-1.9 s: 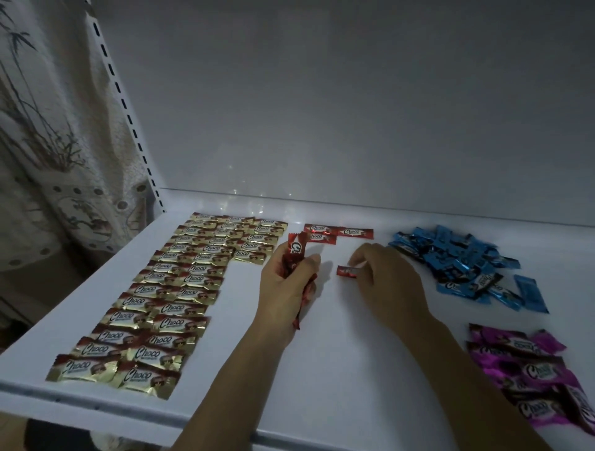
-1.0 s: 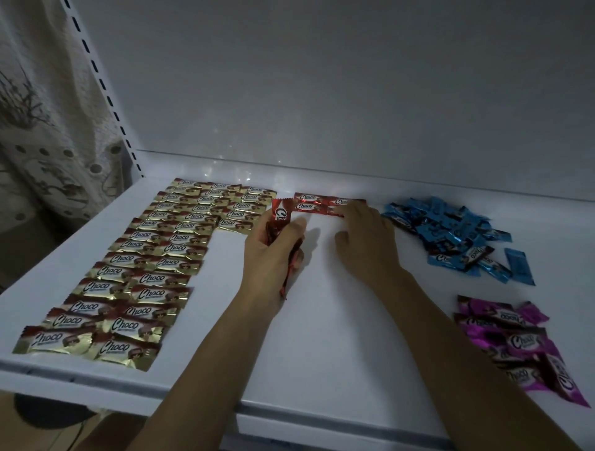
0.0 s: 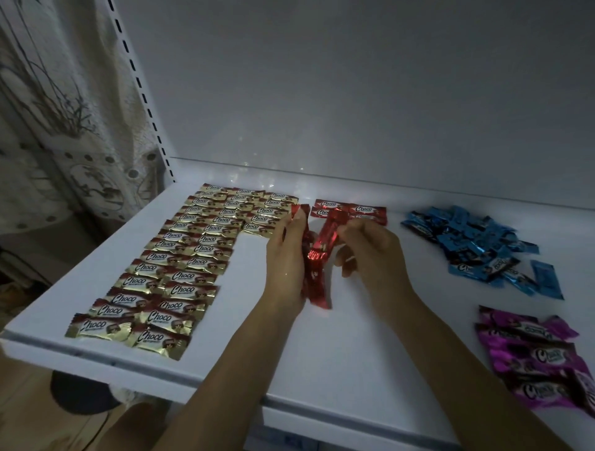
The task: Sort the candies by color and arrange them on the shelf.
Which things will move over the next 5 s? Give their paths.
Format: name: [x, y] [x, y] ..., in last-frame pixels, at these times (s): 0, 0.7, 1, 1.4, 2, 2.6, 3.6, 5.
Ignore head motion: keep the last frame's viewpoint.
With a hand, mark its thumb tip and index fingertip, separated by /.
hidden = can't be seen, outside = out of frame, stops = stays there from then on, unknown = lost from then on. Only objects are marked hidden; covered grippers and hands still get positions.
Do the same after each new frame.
bunch of red Choco candies: [306, 242] [301, 230] [303, 230] [299, 230] [297, 227] [271, 234] [278, 231] [293, 228]
red Choco candy: [326, 235] [344, 222] [333, 229] [336, 230] [331, 229] [284, 230] [297, 233] [317, 219]
red Choco candy: [318, 290] [335, 312] [335, 312] [331, 303] [381, 231] [335, 243] [319, 242] [327, 224]
left hand: [306, 206]/[321, 217] [322, 219]/[321, 224] [323, 233]/[325, 219] [322, 235]/[322, 217] [314, 233]/[316, 215] [286, 225]/[283, 213] [297, 221]/[297, 218] [314, 222]/[310, 220]
right hand: [340, 232]/[336, 238] [351, 226]/[353, 216] [340, 236]/[333, 222] [324, 304]/[336, 295] [369, 221]/[364, 215] [327, 229]/[317, 233] [319, 241]/[318, 245] [333, 228]/[329, 219]

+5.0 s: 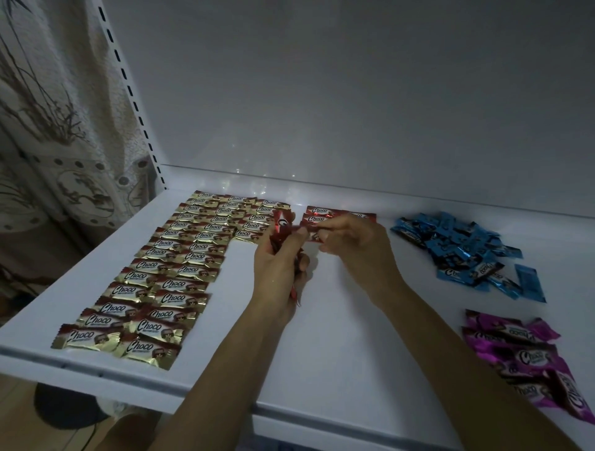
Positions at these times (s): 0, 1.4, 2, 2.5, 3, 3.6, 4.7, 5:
bunch of red Choco candies: [284, 235] [286, 236] [275, 238] [278, 242] [264, 251] [274, 239] [260, 236] [262, 233]
red Choco candy: [307, 227] [354, 232] stops
red Choco candy: hidden hidden hidden hidden [274, 275] [309, 223] [322, 257] [303, 249]
left hand: [304, 229]/[300, 227] [302, 229]/[298, 221] [287, 224]/[289, 224] [286, 223]/[292, 216] [260, 223]/[270, 221] [288, 222]/[294, 225] [281, 225]/[279, 224] [278, 222]/[279, 228]
right hand: [324, 235]/[319, 226] [361, 247]/[351, 227] [302, 251]/[306, 260] [350, 248]/[352, 232] [270, 284]/[281, 253] [320, 234]/[317, 230] [321, 260]/[316, 245] [310, 264]/[296, 243]

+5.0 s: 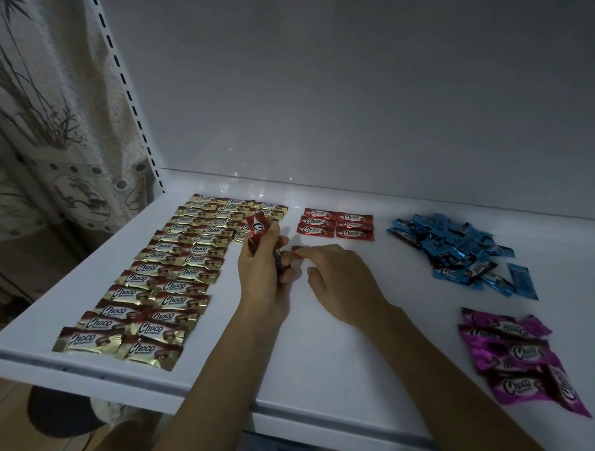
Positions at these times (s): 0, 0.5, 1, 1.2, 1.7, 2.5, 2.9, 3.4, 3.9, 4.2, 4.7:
bunch of red Choco candies: [262, 235] [264, 238] [281, 240] [281, 242] [280, 235] [285, 233] [288, 235] [294, 235] [294, 236] [289, 245] [287, 250]
red Choco candy: [302, 250] [308, 239] [316, 241] stops
red Choco candy: hidden hidden [287, 260] [323, 242] [320, 237] [358, 255] [350, 253] [347, 243] stops
red Choco candy: hidden hidden hidden hidden hidden hidden hidden [301, 228] [303, 226] [307, 230] [337, 225]
left hand: [278, 224]/[279, 230] [277, 223]/[283, 225] [275, 225]/[303, 227] [280, 220]/[298, 223] [310, 236]/[302, 224] [297, 232]/[303, 240] [301, 239]/[308, 233] [308, 236]/[307, 236] [308, 233]/[312, 246] [314, 242]/[305, 245] [310, 237]/[310, 241]
right hand: [309, 265]/[296, 245] [308, 263]/[298, 242] [287, 261]/[286, 262] [328, 228]/[320, 246] [334, 240]/[327, 228] [368, 243]/[365, 242] [359, 249]/[353, 251] [359, 251]/[350, 249] [360, 252]/[350, 246] [351, 223]/[343, 231] [344, 222]/[339, 223]

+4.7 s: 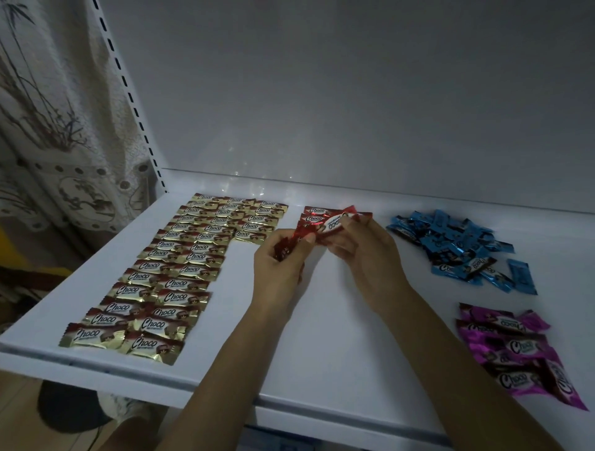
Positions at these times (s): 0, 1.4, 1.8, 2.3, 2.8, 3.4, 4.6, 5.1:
bunch of red Choco candies: [285, 247] [298, 249] [284, 247] [295, 250] [292, 255] [315, 263] [299, 263] hidden
red Choco candy: [335, 222] hidden [315, 251] stops
red Choco candy: hidden [319, 235] [326, 239] [354, 231] [353, 259] [350, 254] hidden hidden
left hand: [308, 235]/[308, 239] [320, 242]/[318, 232] [307, 232]/[318, 230] [319, 239]/[313, 232] [301, 245]/[309, 227] [324, 255]/[326, 255] [315, 248]/[320, 276] [295, 242]/[304, 249]
right hand: [342, 220]/[336, 220] [325, 233]/[322, 241] [337, 224]/[335, 231] [363, 229]/[363, 219] [362, 252]/[366, 233] [362, 262]/[349, 249] [334, 244]/[326, 246] [337, 250]/[334, 256]

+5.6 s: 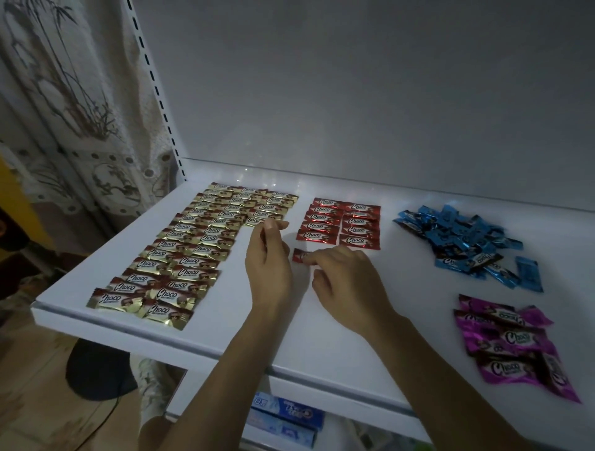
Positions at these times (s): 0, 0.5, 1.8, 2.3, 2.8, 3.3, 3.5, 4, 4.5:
red Choco candy: [308, 258] [312, 247] [310, 245] [312, 245] [319, 248] stops
red Choco candy: [265, 238] [275, 239] [349, 254] [351, 251] [373, 259] stops
bunch of magenta Choco candies: [509, 339] [509, 339] [509, 339] [509, 339] [509, 339] [530, 348] [521, 332] [502, 322] [494, 312]
left hand: [266, 219]/[288, 224] [286, 219]/[312, 217] [340, 270]/[334, 261] [333, 265]/[340, 247] [542, 423]/[483, 271] [585, 401]/[524, 283] [558, 369]/[510, 273] [515, 319]/[501, 297] [503, 307]/[495, 297]
right hand: [313, 275]/[306, 258] [321, 250]/[312, 241] [357, 257]/[348, 246] [363, 257]/[353, 247] [521, 279]/[497, 268] [531, 322]/[515, 297] [528, 311]/[512, 283] [521, 298]/[507, 308] [501, 338]/[497, 288]

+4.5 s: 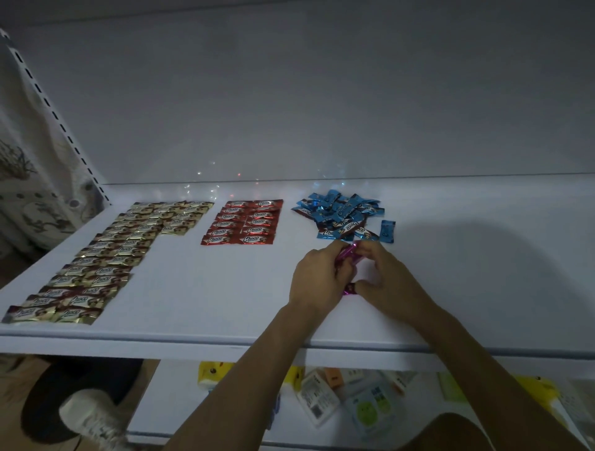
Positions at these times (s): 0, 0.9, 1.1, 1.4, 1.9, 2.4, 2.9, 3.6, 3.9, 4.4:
bunch of magenta Choco candies: [347, 263] [342, 270] [345, 266] [350, 279] [346, 269] [333, 263] [316, 258] [275, 222] [288, 229] [289, 229]
left hand: [349, 258]/[348, 252] [353, 274]/[342, 234] [349, 269]/[348, 243] [360, 292]/[355, 257] [349, 277]/[345, 255] [336, 268]/[334, 248] [313, 244]/[313, 239] [294, 221]/[288, 223] [301, 230]/[292, 216] [303, 229]/[293, 212]
right hand: [353, 281]/[348, 245] [343, 279]/[342, 248] [349, 280]/[350, 249] [354, 278]/[352, 246] [346, 279]/[341, 254] [348, 269]/[353, 271] [337, 265]/[349, 275] [293, 244]/[292, 241] [320, 236]/[315, 230] [303, 215]/[299, 207]

